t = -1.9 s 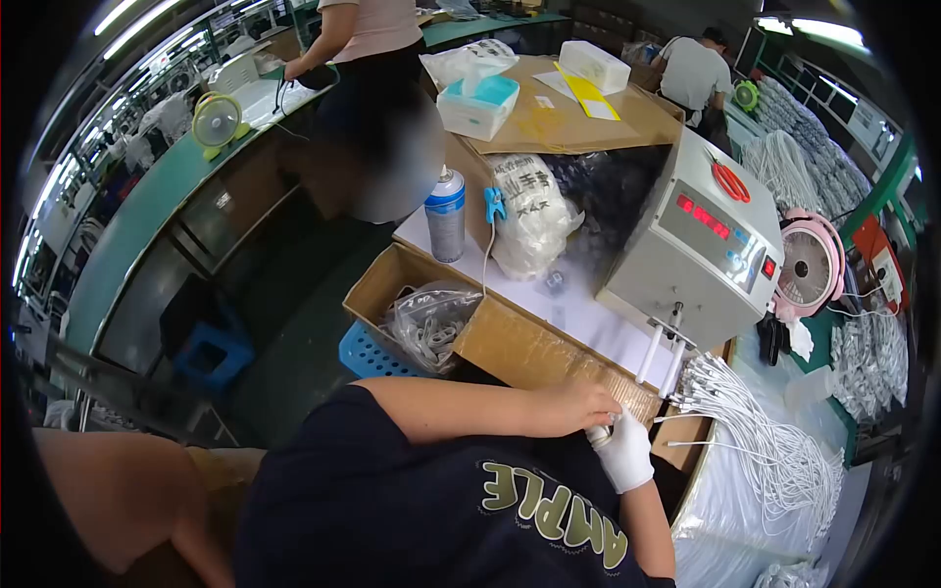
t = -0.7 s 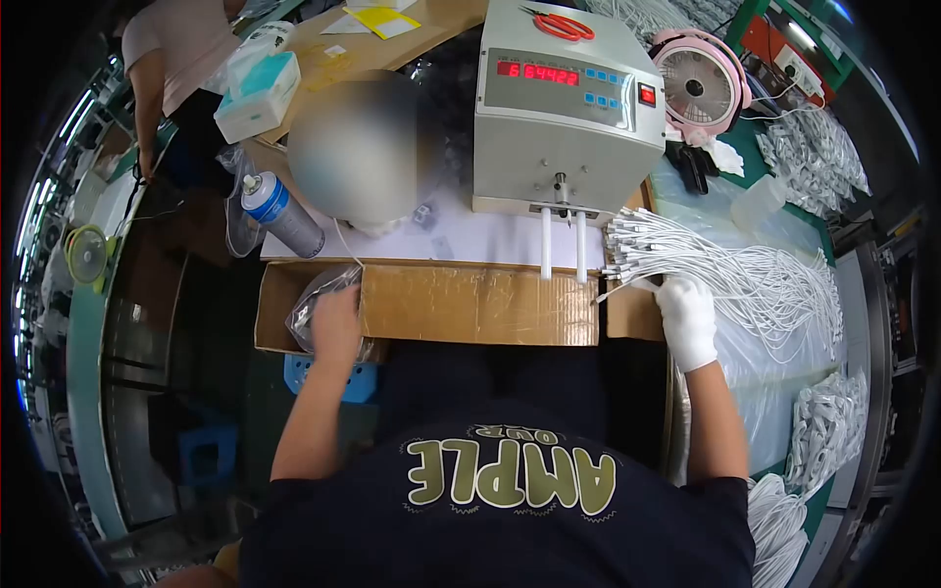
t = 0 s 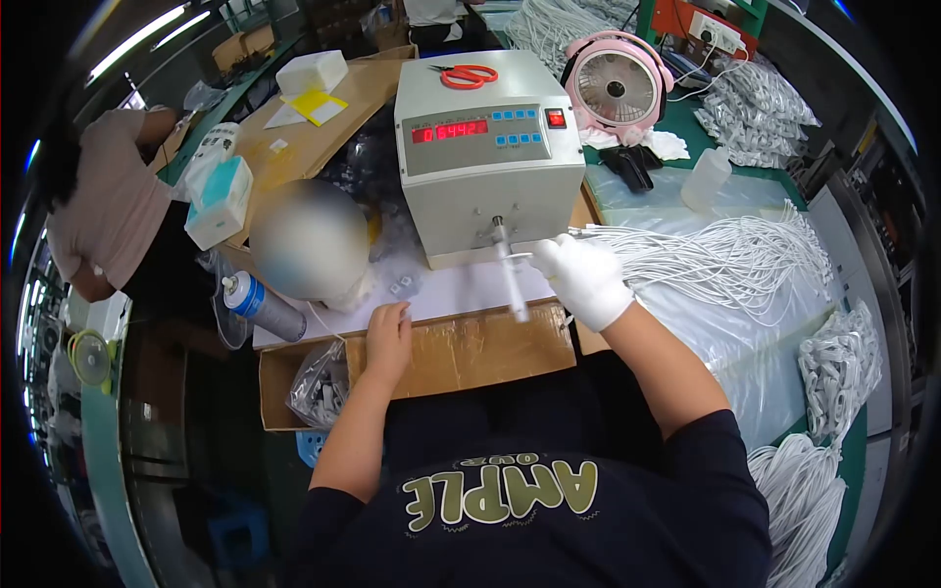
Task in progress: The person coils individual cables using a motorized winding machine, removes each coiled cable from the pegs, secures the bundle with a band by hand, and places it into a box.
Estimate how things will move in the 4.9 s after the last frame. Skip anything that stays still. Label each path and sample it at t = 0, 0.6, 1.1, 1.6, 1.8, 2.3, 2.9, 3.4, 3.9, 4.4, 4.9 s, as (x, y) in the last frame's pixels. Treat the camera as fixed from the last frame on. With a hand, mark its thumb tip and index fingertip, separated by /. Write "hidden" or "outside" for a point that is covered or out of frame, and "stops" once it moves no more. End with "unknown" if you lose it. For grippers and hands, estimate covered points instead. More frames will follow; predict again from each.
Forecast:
white cable: (522, 257) (513, 280) (536, 268) (527, 368) (512, 374) (497, 385) (474, 386) (307, 376) hidden hidden hidden
white cable: hidden hidden hidden hidden hidden hidden hidden hidden (546, 307) (520, 259) (515, 284)
clear plastic band: (404, 309) (423, 306) (453, 328) (492, 357) (510, 369) (496, 384) (379, 382) (307, 376) hidden hidden hidden
left hand: (409, 321)/(404, 301) (428, 310)/(423, 289) (544, 276)/(539, 265) (515, 378)/(534, 361) (503, 381)/(515, 363) (495, 392)/(505, 371) (460, 362)/(471, 356) (316, 381)/(308, 368) (409, 306)/(399, 286) (447, 321)/(445, 294) (450, 317)/(450, 297)
right hand: (548, 267)/(547, 263) (541, 302)/(552, 300) (517, 280)/(499, 269) (523, 385)/(529, 374) (507, 391)/(511, 379) (492, 399)/(502, 384) (495, 387)/(511, 378) (582, 301)/(586, 298) (545, 319)/(545, 313) (536, 265)/(544, 266) (550, 288)/(563, 287)

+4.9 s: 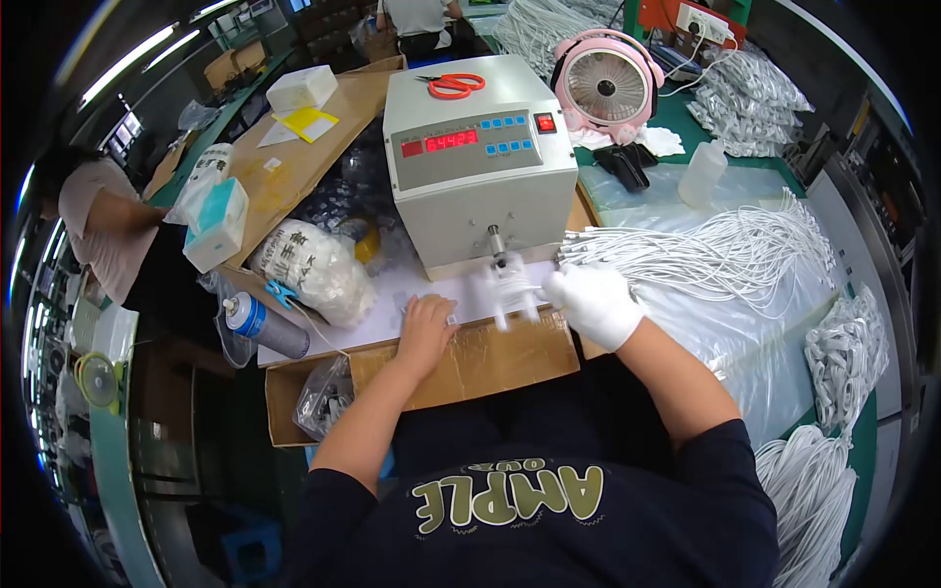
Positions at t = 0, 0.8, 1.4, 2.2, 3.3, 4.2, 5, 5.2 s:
white cable: (513, 293) (514, 350) (522, 368) (500, 370) hidden hidden hidden hidden
white cable: hidden hidden hidden hidden (526, 319) (510, 284) (526, 358) (541, 359)
clear plastic band: (451, 319) (536, 320) (516, 366) (496, 368) hidden hidden hidden hidden
clear plastic band: hidden hidden hidden hidden hidden (430, 301) (532, 331) (525, 352)
left hand: (451, 327)/(450, 308) (528, 328)/(542, 316) (513, 381)/(522, 355) (494, 368)/(502, 356) (434, 317)/(426, 301) (439, 303)/(432, 284) (529, 334)/(536, 321) (528, 365)/(539, 345)
right hand: (549, 295)/(562, 294) (517, 339)/(508, 324) (514, 375)/(518, 362) (511, 368)/(511, 352) (543, 322)/(551, 322) (557, 300)/(552, 296) (522, 352)/(518, 338) (538, 370)/(547, 358)

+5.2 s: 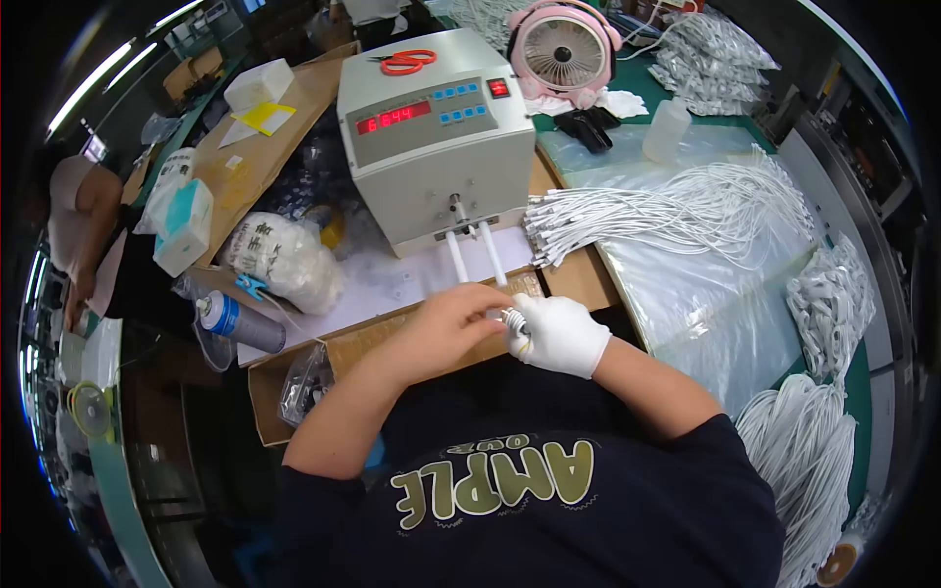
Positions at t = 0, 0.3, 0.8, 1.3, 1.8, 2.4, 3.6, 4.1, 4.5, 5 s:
white cable: (513, 320) (497, 352) (499, 342) (492, 366) (491, 369) (487, 359) (493, 342) (379, 345) hidden hidden
clear plastic band: (496, 315) (492, 328) (487, 349) (483, 369) (484, 364) (485, 359) hidden (379, 345) hidden hidden
left hand: (500, 327)/(509, 306) (497, 354)/(498, 329) (474, 344)/(472, 321) (479, 380)/(482, 355) (490, 384)/(482, 366) (487, 369)/(487, 345) (487, 334)/(494, 325) (374, 352)/(372, 338) (338, 385)/(329, 380) (347, 385)/(324, 371)
right hand: (511, 332)/(520, 320) (488, 356)/(493, 338) (483, 347)/(496, 344) (479, 369)/(490, 352) (479, 381)/(482, 362) (489, 375)/(486, 361) (508, 345)/(502, 315) (545, 268)/(542, 243) (593, 259)/(600, 253) (596, 251)/(607, 238)

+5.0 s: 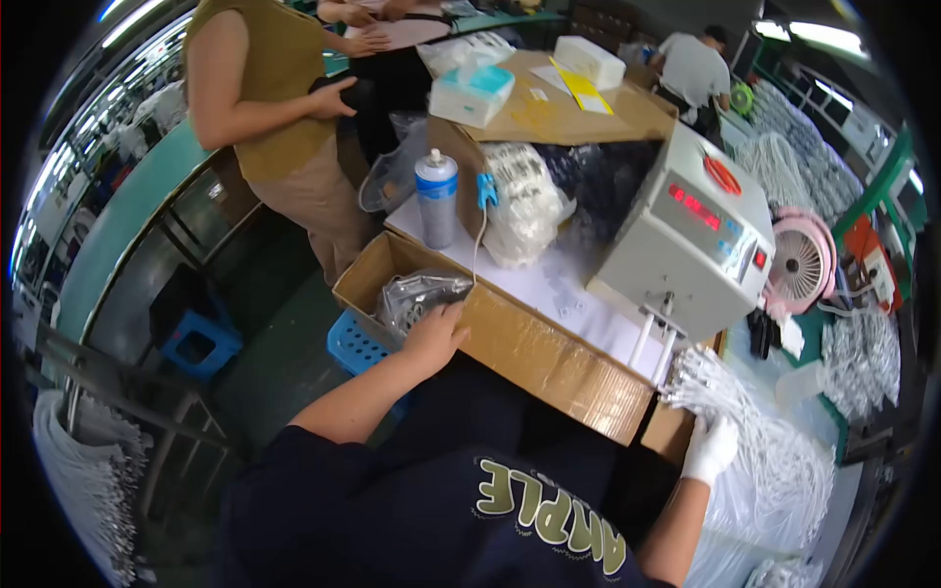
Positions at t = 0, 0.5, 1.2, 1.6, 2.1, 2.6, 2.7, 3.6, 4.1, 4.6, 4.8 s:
white cable: hidden (680, 405) (688, 408) (674, 405) (682, 346) (663, 336) (660, 344) (627, 393) (602, 427) (590, 427) (579, 426)
clear plastic band: hidden (565, 310) (557, 315) (572, 347) (556, 347) (562, 350) (576, 352) hidden hidden hidden hidden
left hand: (466, 330)/(459, 302) (558, 331)/(561, 302) (556, 322)/(563, 306) (574, 353)/(580, 336) (552, 353)/(559, 336) (562, 356)/(568, 340) (573, 359)/(579, 343) (670, 386)/(672, 382) (600, 432)/(615, 422) (587, 429)/(604, 415) (580, 428)/(595, 413)
right hand: (702, 419)/(716, 417) (699, 416)/(710, 417) (731, 412)/(724, 405) (681, 419)/(682, 411) (695, 360)/(699, 362) (689, 374)/(695, 375) (675, 372)/(683, 374) (652, 379)/(645, 361) (586, 426)/(603, 422) (573, 426)/(582, 419) (566, 426)/(577, 419)

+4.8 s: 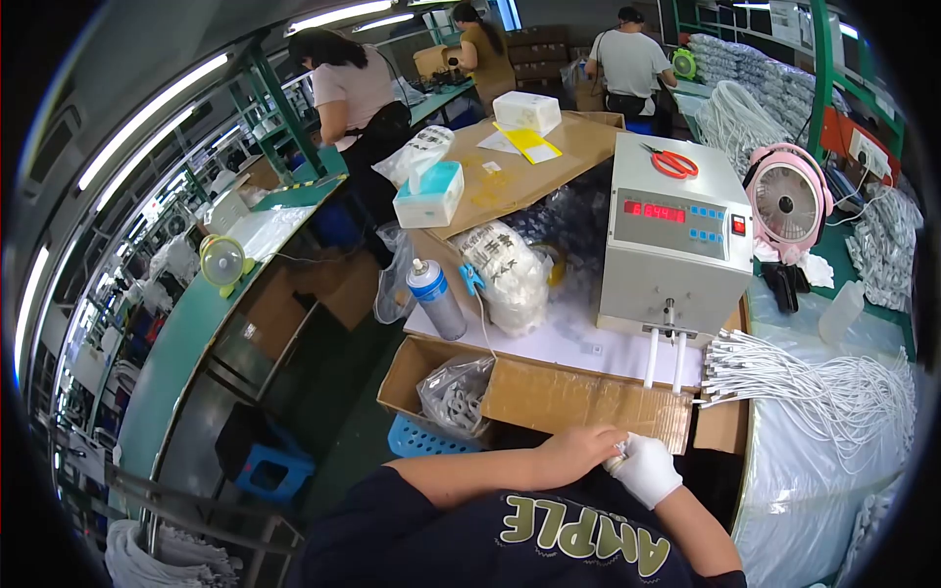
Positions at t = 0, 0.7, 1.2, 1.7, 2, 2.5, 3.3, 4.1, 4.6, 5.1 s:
white cable: (616, 454) (611, 467) (606, 459) (605, 459) (602, 450) (610, 456) (592, 437) hidden hidden hidden
white cable: hidden hidden hidden hidden hidden hidden hidden (725, 396) (692, 341) (687, 346)
clear plastic band: hidden hidden hidden hidden hidden (607, 457) (592, 437) hidden hidden hidden
left hand: (614, 457)/(625, 439) (606, 475)/(617, 457) (608, 446)/(611, 453) (611, 455)/(618, 458) (605, 446)/(612, 451) (605, 450)/(617, 451) (577, 419)/(590, 431) (528, 373)/(528, 359) (592, 377)/(592, 358) (588, 369)/(590, 349)
right hand: (605, 458)/(616, 449) (589, 477)/(606, 469) (591, 475)/(616, 448) (610, 451)/(611, 443) (603, 453)/(611, 434) (617, 446)/(614, 439) (636, 433)/(637, 426) (759, 376)/(759, 379) (694, 371)/(701, 366) (719, 380)/(719, 381)

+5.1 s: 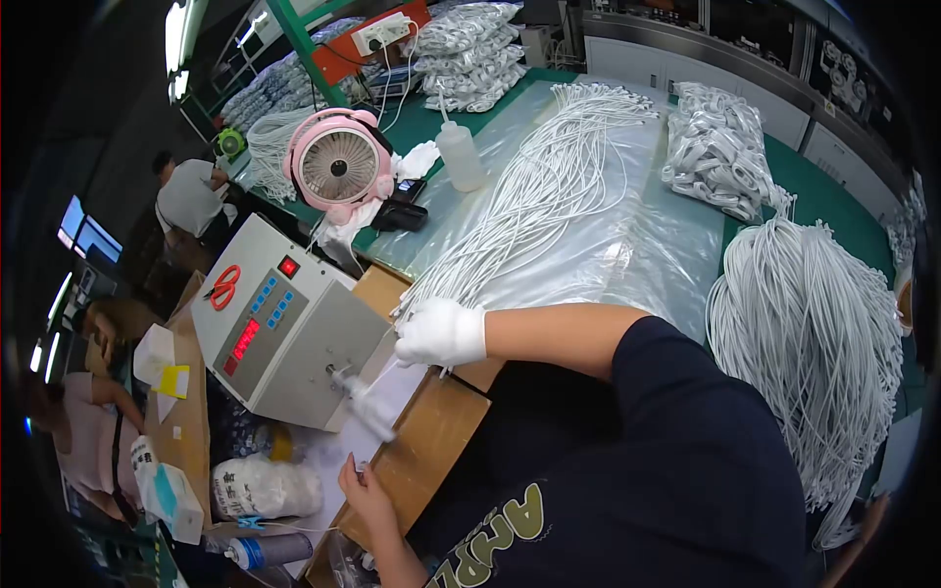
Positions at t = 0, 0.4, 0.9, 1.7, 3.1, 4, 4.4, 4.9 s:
white cable: (363, 385) (375, 406) (389, 401) (429, 442) (453, 474) (422, 492) hidden hidden
clear plastic band: (360, 467) (342, 453) (386, 389) (410, 449) hidden (422, 492) hidden hidden
left hand: (364, 465)/(348, 455) (348, 450)/(333, 439) (388, 394)/(385, 386) (412, 457)/(411, 434) (452, 486)/(439, 466) (413, 499)/(410, 485) (349, 565)/(325, 562) (355, 481)/(335, 473)
right hand: (414, 362)/(417, 360) (395, 420)/(387, 404) (371, 415)/(359, 412) (432, 462)/(432, 445) (455, 486)/(453, 468) (430, 452)/(417, 434) (460, 328)/(461, 315) (467, 304)/(471, 299)

